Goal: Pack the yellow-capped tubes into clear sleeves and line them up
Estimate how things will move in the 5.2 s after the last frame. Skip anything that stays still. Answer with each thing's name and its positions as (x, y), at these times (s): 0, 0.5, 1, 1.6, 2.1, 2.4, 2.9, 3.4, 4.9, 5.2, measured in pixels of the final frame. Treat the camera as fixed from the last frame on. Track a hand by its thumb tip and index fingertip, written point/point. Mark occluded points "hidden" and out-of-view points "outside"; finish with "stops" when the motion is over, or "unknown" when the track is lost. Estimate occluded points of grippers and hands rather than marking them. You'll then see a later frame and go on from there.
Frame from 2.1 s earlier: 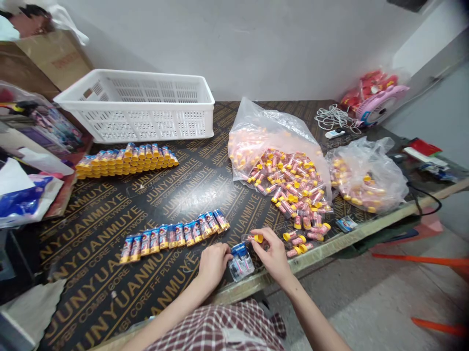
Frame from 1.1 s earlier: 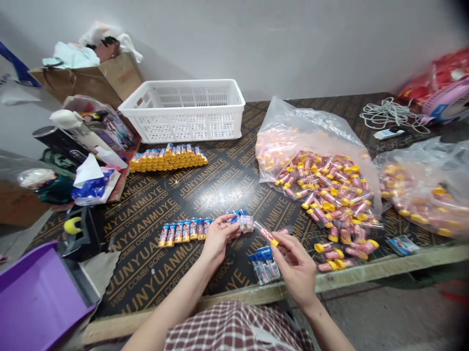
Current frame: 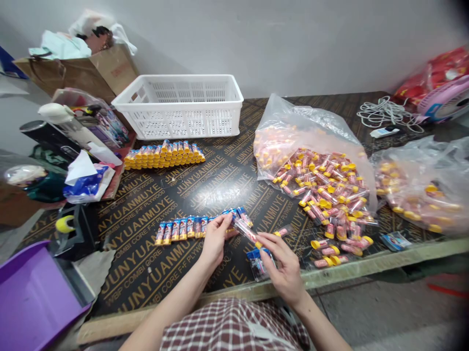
yellow-capped pink tube: (249, 234) (252, 252) (250, 250) (222, 223) hidden hidden hidden hidden hidden hidden
clear sleeve with blue top: (240, 225) (250, 246) (249, 245) (222, 220) hidden hidden hidden hidden hidden hidden
yellow-capped pink tube: (281, 233) (281, 233) (281, 233) (281, 233) (284, 236) (284, 235) (262, 235) (247, 242) (215, 221) hidden
clear sleeve with blue top: hidden hidden hidden hidden (252, 263) (254, 259) (236, 220) (241, 226) (207, 217) hidden
left hand: (236, 216)/(236, 218) (255, 244)/(252, 242) (256, 245)/(249, 242) (236, 226)/(230, 222) (250, 252)/(248, 255) (251, 252)/(246, 249) (232, 214)/(231, 218) (243, 224)/(242, 220) (219, 217)/(206, 207) (237, 232)/(234, 232)
right hand: (264, 251)/(256, 238) (260, 263)/(250, 228) (257, 262)/(251, 226) (277, 241)/(272, 222) (280, 236)/(277, 231) (285, 239)/(279, 230) (271, 246)/(267, 232) (263, 251)/(252, 236) (303, 218)/(301, 211) (320, 207)/(318, 206)

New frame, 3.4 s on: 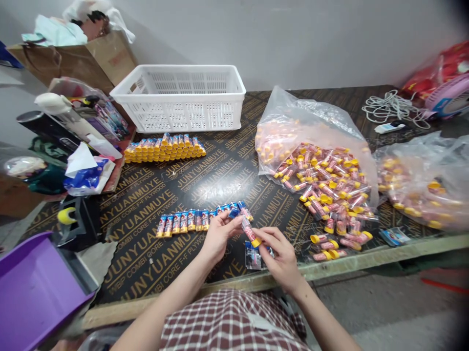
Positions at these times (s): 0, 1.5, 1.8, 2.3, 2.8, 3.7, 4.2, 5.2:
yellow-capped pink tube: (250, 233) (215, 214) hidden hidden hidden hidden hidden hidden
clear sleeve with blue top: (242, 219) (208, 211) hidden hidden hidden hidden hidden hidden
yellow-capped pink tube: hidden hidden hidden hidden hidden (284, 212) (284, 216) (251, 234)
clear sleeve with blue top: hidden hidden hidden hidden (257, 255) (257, 249) (249, 228) (239, 220)
left hand: (244, 218)/(243, 214) (220, 211)/(207, 201) (238, 226)/(235, 226) (248, 244)/(247, 250) (252, 246)/(247, 251) (256, 250)/(252, 243) (249, 226)/(245, 226) (244, 221)/(238, 215)
right hand: (263, 244)/(253, 229) (304, 213)/(302, 205) (321, 203)/(319, 201) (312, 205)/(309, 205) (371, 196)/(373, 194) (286, 216)/(282, 204) (290, 212)/(293, 198) (252, 248)/(261, 221)

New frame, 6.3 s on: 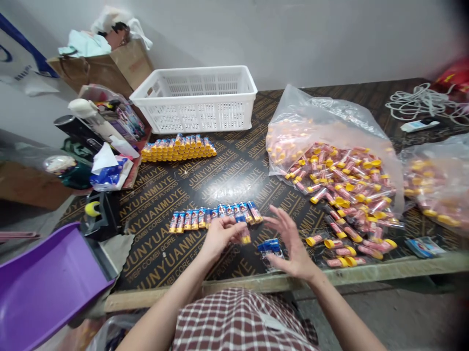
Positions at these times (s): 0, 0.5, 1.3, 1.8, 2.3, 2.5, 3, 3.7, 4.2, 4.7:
yellow-capped pink tube: (244, 232) (220, 216) hidden hidden hidden hidden hidden hidden hidden hidden
clear sleeve with blue top: (243, 227) (219, 213) hidden hidden hidden hidden hidden hidden hidden hidden
yellow-capped pink tube: (315, 240) (315, 240) (294, 229) (275, 226) (266, 224) (257, 231) (263, 249) (251, 241) (202, 216) (209, 215)
clear sleeve with blue top: hidden hidden (267, 252) (245, 217) (244, 215) (249, 222) (261, 244) (249, 236) (201, 212) (208, 213)
left hand: (245, 223)/(240, 225) (233, 217)/(227, 219) (259, 250)/(259, 252) (248, 222)/(241, 214) (240, 210)/(241, 214) (244, 212)/(244, 217) (267, 242)/(266, 237) (252, 232)/(247, 228) (211, 207)/(203, 204) (217, 211)/(213, 210)
right hand: (269, 251)/(278, 212) (316, 230)/(314, 218) (295, 231)/(287, 224) (285, 238)/(280, 227) (277, 243)/(270, 228) (271, 246)/(260, 234) (270, 260)/(262, 224) (259, 254)/(264, 214) (293, 179)/(299, 171) (277, 166)/(284, 158)

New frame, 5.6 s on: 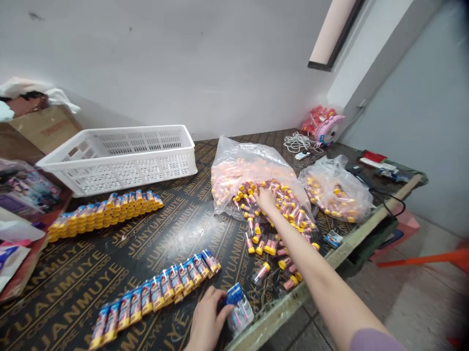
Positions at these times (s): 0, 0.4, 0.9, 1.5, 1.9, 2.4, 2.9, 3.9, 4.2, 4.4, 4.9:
yellow tube cap: hidden (267, 198) (293, 190) (327, 178) stops
yellow-capped pink tube: (250, 244) (250, 244) (250, 244) (238, 247) (212, 279) (169, 308) (173, 312) (177, 333) (185, 334) (183, 335) (149, 325)
clear sleeve with blue top: hidden (231, 305) (231, 303) (227, 296) (197, 275) (194, 274) (193, 275) (207, 302) (212, 308) (212, 308) (178, 297)
left hand: (228, 304)/(229, 299) (229, 299)/(224, 306) (228, 295)/(217, 303) (224, 293)/(221, 294) (193, 270)/(191, 279) (185, 269)/(183, 275) (183, 271)/(178, 275) (208, 295)/(210, 296) (213, 302)/(214, 303) (213, 303)/(213, 304) (183, 293)/(178, 298)
right hand: (254, 196)/(258, 192) (269, 201)/(271, 196) unknown

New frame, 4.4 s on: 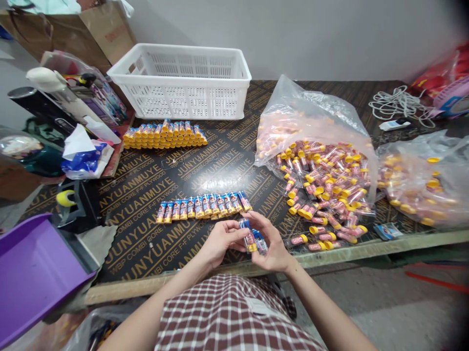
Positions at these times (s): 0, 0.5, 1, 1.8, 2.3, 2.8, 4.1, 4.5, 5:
yellow-capped pink tube: (249, 239) (214, 221) (203, 207) hidden hidden hidden hidden hidden hidden
clear sleeve with blue top: (247, 234) (219, 216) (201, 205) hidden hidden hidden hidden hidden hidden
yellow-capped pink tube: hidden hidden hidden (277, 202) (274, 216) (269, 219) (248, 240) (249, 241) (218, 222)
clear sleeve with blue top: hidden hidden hidden (251, 240) (250, 240) (245, 224) (247, 234) (248, 235) (217, 216)
left hand: (251, 231)/(247, 232) (224, 215)/(218, 217) (214, 207)/(210, 209) (247, 236)/(245, 236) (247, 235)/(244, 232) (244, 221)/(237, 220) (254, 234)/(252, 229) (254, 236)/(250, 230) (224, 219)/(215, 218)
right hand: (255, 251)/(250, 214) (263, 215)/(269, 188) (277, 197)/(280, 187) (274, 201)/(277, 195) (280, 215)/(275, 211) (275, 230)/(274, 219) (256, 249)/(251, 213) (257, 253)/(252, 215) (256, 244)/(269, 205)

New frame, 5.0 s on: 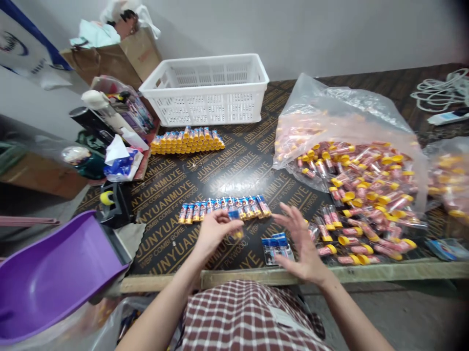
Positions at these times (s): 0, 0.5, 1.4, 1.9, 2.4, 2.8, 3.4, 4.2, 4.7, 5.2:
yellow-capped pink tube: (236, 225) (202, 209) hidden hidden hidden hidden hidden hidden hidden hidden
clear sleeve with blue top: (234, 219) (202, 206) hidden hidden hidden hidden hidden hidden hidden hidden
yellow-capped pink tube: hidden hidden (303, 218) (287, 224) (291, 222) (289, 223) (277, 223) (264, 235) (268, 245) (261, 242)
clear sleeve with blue top: hidden hidden (270, 250) (256, 215) (262, 235) (245, 239) (247, 211) (259, 221) (266, 239) (259, 237)
clear sleeve with blue top: hidden hidden hidden (263, 216) (268, 243) (252, 249) (252, 249) (252, 249) hidden hidden
left hand: (242, 223)/(233, 221) (218, 206)/(212, 207) (264, 243)/(262, 246) (257, 221)/(249, 208) (255, 231)/(257, 232) (247, 241)/(249, 245) (245, 207)/(243, 209) (263, 224)/(260, 217) (273, 238)/(271, 242) (266, 235)/(264, 237)
right hand: (276, 251)/(289, 210) (311, 220)/(316, 205) (300, 218)/(299, 206) (297, 237)/(298, 226) (299, 236)/(301, 225) (298, 235)/(298, 224) (287, 240)/(287, 228) (274, 245)/(273, 222) (275, 258)/(271, 221) (267, 256)/(271, 217)

